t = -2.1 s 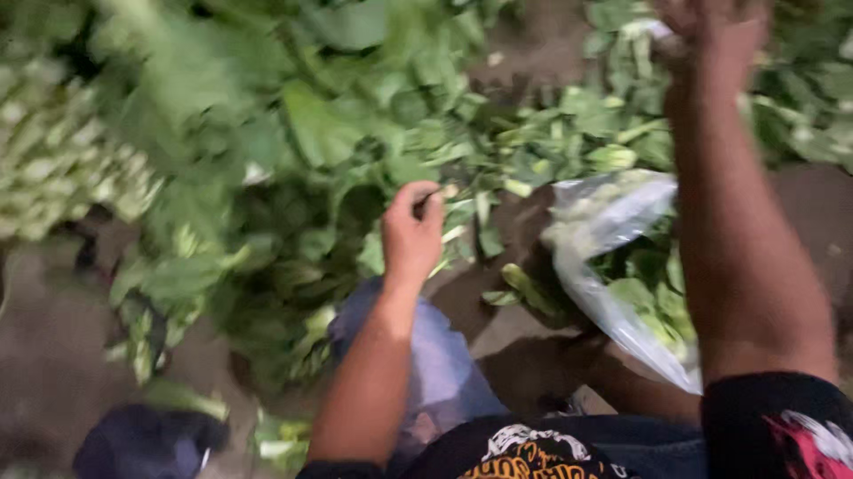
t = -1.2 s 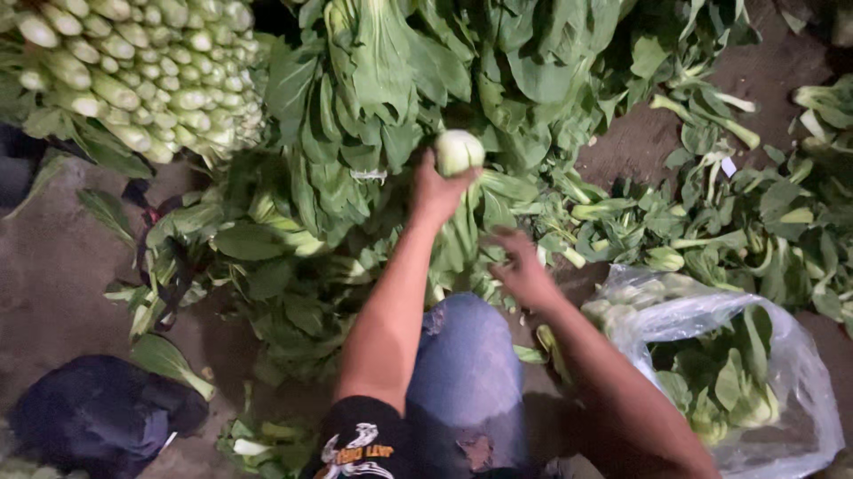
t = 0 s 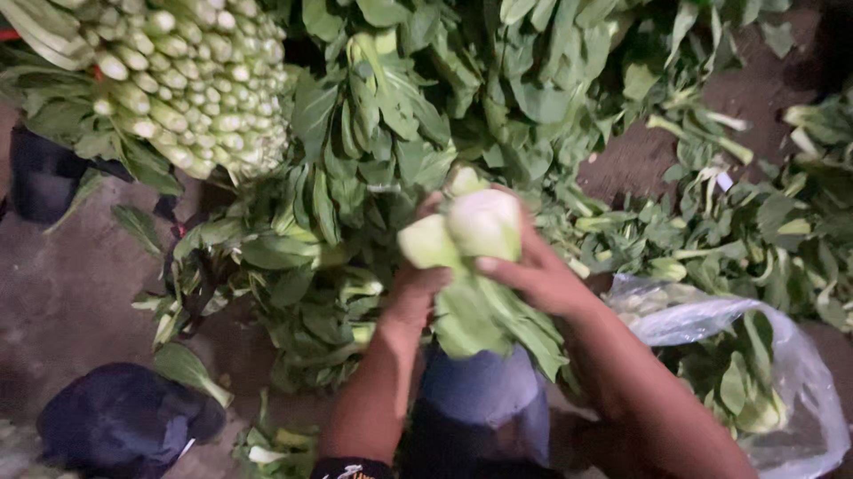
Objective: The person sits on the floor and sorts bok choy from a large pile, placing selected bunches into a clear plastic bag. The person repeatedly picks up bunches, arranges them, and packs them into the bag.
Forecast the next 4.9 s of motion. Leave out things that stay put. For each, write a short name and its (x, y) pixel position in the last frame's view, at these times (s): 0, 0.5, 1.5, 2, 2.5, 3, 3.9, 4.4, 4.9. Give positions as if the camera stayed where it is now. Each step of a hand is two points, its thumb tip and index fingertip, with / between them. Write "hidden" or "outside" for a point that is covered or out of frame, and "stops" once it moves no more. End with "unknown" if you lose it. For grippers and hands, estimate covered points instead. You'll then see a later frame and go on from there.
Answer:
bunch of bok choy: (477, 266) (348, 326) (387, 325) (357, 341) (347, 305) (338, 338) (576, 298) (651, 357) outside
left hand: (442, 274)/(432, 196) (299, 338)/(296, 271) (370, 349)/(376, 299) (343, 363)/(348, 309) (328, 313)/(334, 256) (329, 321)/(334, 264) (500, 300)/(533, 264) (601, 368)/(602, 336) outside
right hand: (473, 266)/(473, 203) (460, 208)/(480, 164) (434, 232)/(427, 243) (468, 165)/(455, 135) (502, 210)/(509, 194) (471, 174)/(503, 162) (627, 345)/(706, 273) (670, 384)/(726, 344) outside

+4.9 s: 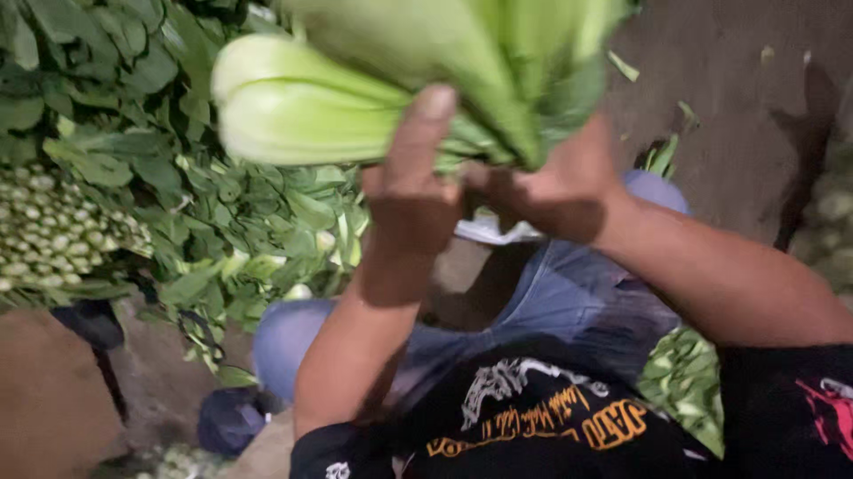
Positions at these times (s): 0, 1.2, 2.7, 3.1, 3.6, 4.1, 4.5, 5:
clear plastic bag: (500, 226) (499, 153) (501, 137) (496, 127) (530, 156) (507, 160) (511, 157) (501, 138)
bunch of bok choy: (426, 87) (482, 166) (500, 177) (504, 185) (489, 163) (503, 168) (501, 168) (490, 145)
left hand: (466, 145)/(453, 93) (423, 138)/(427, 135) (480, 76)/(480, 63) (478, 81)/(485, 58) (469, 96)/(456, 67) (423, 164)/(425, 137) (426, 172)/(432, 152) (468, 109)/(453, 55)
right hand: (468, 183)/(493, 72) (500, 223)/(546, 155) (476, 103)/(495, 96) (476, 111)/(492, 96) (608, 219)/(613, 188) (468, 215)/(462, 162) (451, 211)/(468, 156) (452, 172)/(468, 122)

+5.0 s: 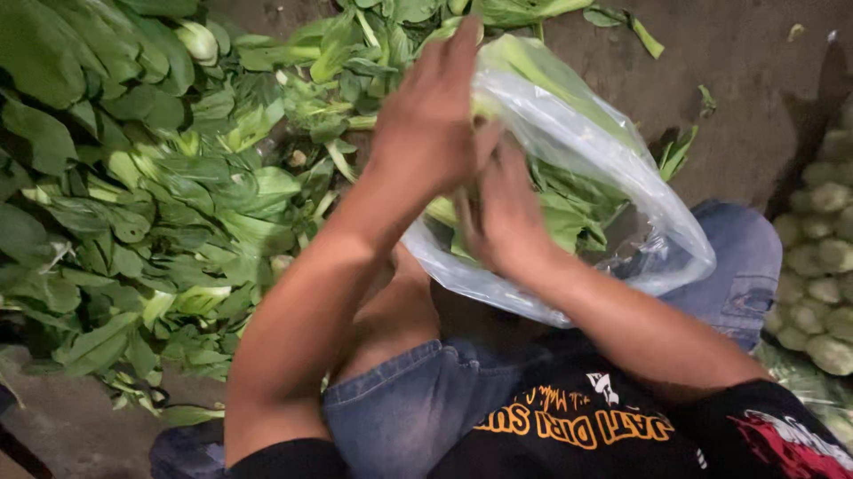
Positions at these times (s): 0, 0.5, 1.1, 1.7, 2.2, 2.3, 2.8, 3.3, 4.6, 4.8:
clear plastic bag: (560, 180) (561, 180) (549, 161) (502, 122) stops
bunch of bok choy: (544, 189) (511, 203) (511, 186) (506, 174) stops
bunch of bok choy: hidden hidden hidden outside outside outside outside (388, 112) (171, 290) (197, 314)
left hand: (492, 118)/(470, 35) (505, 79)/(521, 44) (474, 66)/(467, 22) outside outside outside outside outside (173, 314)/(156, 269) (153, 329)/(147, 296)
right hand: (457, 191)/(475, 121) (469, 126)/(516, 76) (473, 105)/(508, 41) (491, 93)/(517, 35) (285, 102)/(246, 43) (246, 127)/(201, 72) outside (392, 101)/(393, 46) (112, 258)/(123, 233) outside/(1, 249)

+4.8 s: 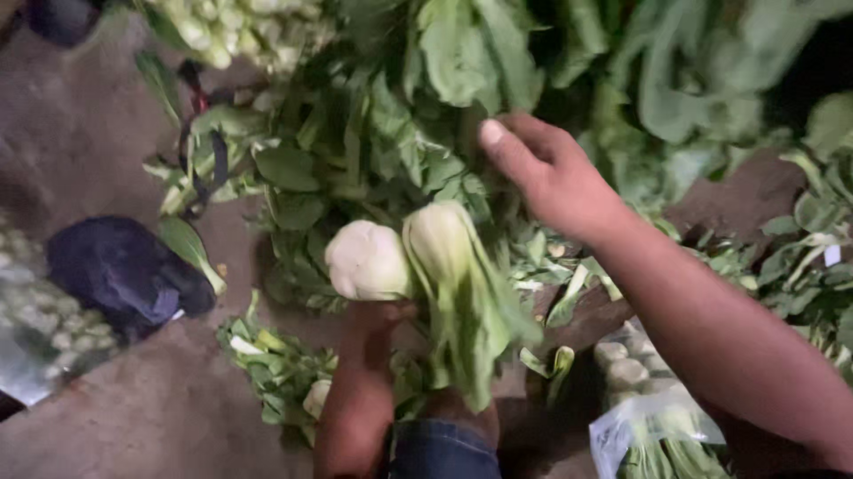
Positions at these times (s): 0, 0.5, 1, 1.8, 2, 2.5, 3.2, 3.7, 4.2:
bunch of bok choy: (426, 279) (409, 322) (274, 372) (288, 341) (323, 341) (329, 369) (259, 386) (346, 302) (583, 270)
left hand: (399, 256)/(396, 213) (404, 333)/(406, 299) (270, 377)/(264, 361) (415, 300)/(404, 285) (329, 341)/(334, 319) (326, 373)/(332, 348) (384, 326)/(385, 292) (320, 301)/(328, 262) (469, 297)/(503, 249)
right hand: (485, 161)/(481, 155) (438, 323)/(438, 281) (349, 315)/(347, 290) (412, 286)/(373, 248) (325, 362)/(298, 301) (327, 350)/(333, 296) (372, 290)/(374, 250) (402, 298)/(430, 231) (611, 387)/(759, 331)

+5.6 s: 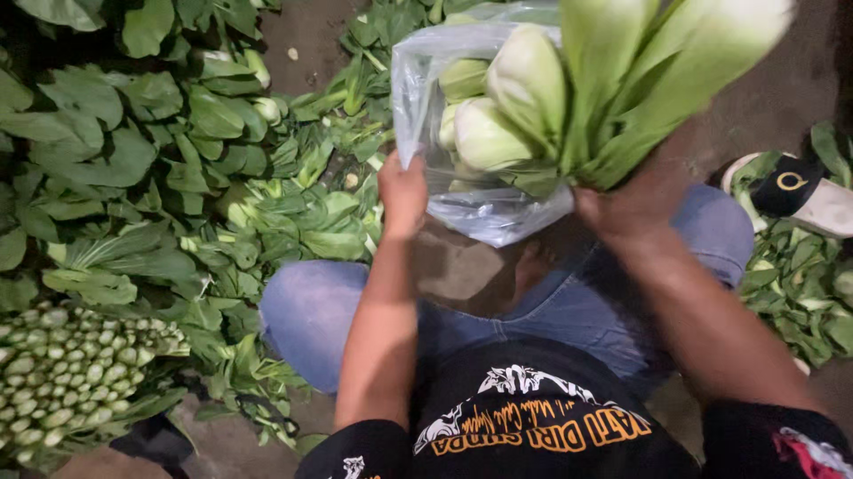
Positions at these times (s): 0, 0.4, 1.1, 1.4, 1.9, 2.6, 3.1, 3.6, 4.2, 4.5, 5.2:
clear plastic bag: (486, 126) (525, 113) (532, 102) (531, 90) (524, 85) (529, 94) (525, 100) (533, 108) (533, 111) (530, 109) (525, 105)
bunch of bok choy: (586, 93) (518, 122) (502, 108) (493, 107) (494, 121) (502, 123) (513, 108) (525, 129) (535, 127) (528, 114) (513, 116)
left hand: (421, 149)/(422, 144) (435, 151)/(436, 140) (444, 124)/(442, 110) (441, 45)/(434, 33) (425, 37)/(423, 14) (430, 44)/(431, 32) (442, 161)/(426, 145) (450, 183)/(443, 158) (463, 174)/(458, 147) (465, 118)/(444, 88) (433, 39)/outside
right hand: (570, 162)/(669, 112) (550, 195)/(564, 123) (479, 67)/(531, 17) (474, 88)/(489, 26) (465, 49)/(451, 24) (468, 104)/(459, 43) (488, 156)/(462, 124) (503, 196)/(471, 151) (494, 193)/(470, 148) (498, 148)/(507, 104) (450, 139)/(444, 101)

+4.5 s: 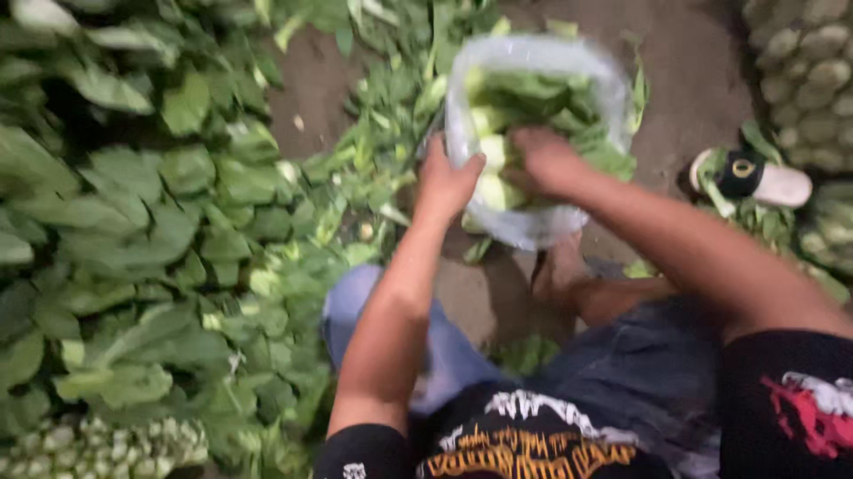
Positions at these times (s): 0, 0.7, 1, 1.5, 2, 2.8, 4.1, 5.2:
clear plastic bag: (536, 140) (538, 135) (536, 138) (543, 127) (531, 137) (512, 147) (529, 127) (515, 133)
bunch of bok choy: (526, 146) (523, 148) (510, 170) (508, 167) (511, 160) (509, 155) (492, 161) (501, 142)
left hand: (477, 156)/(451, 134) (452, 91)/(421, 58) (443, 80)/(440, 65) (454, 81)/(452, 64) (486, 187)/(420, 157) (457, 211)/(451, 209) (444, 91)/(439, 87) (400, 95)/(405, 99)
right hand: (505, 179)/(505, 141) (472, 174)/(462, 142) (460, 124)/(467, 83) (455, 116)/(454, 75) (484, 184)/(456, 162) (492, 189)/(462, 161) (443, 120)/(440, 100) (666, 119)/(660, 116)

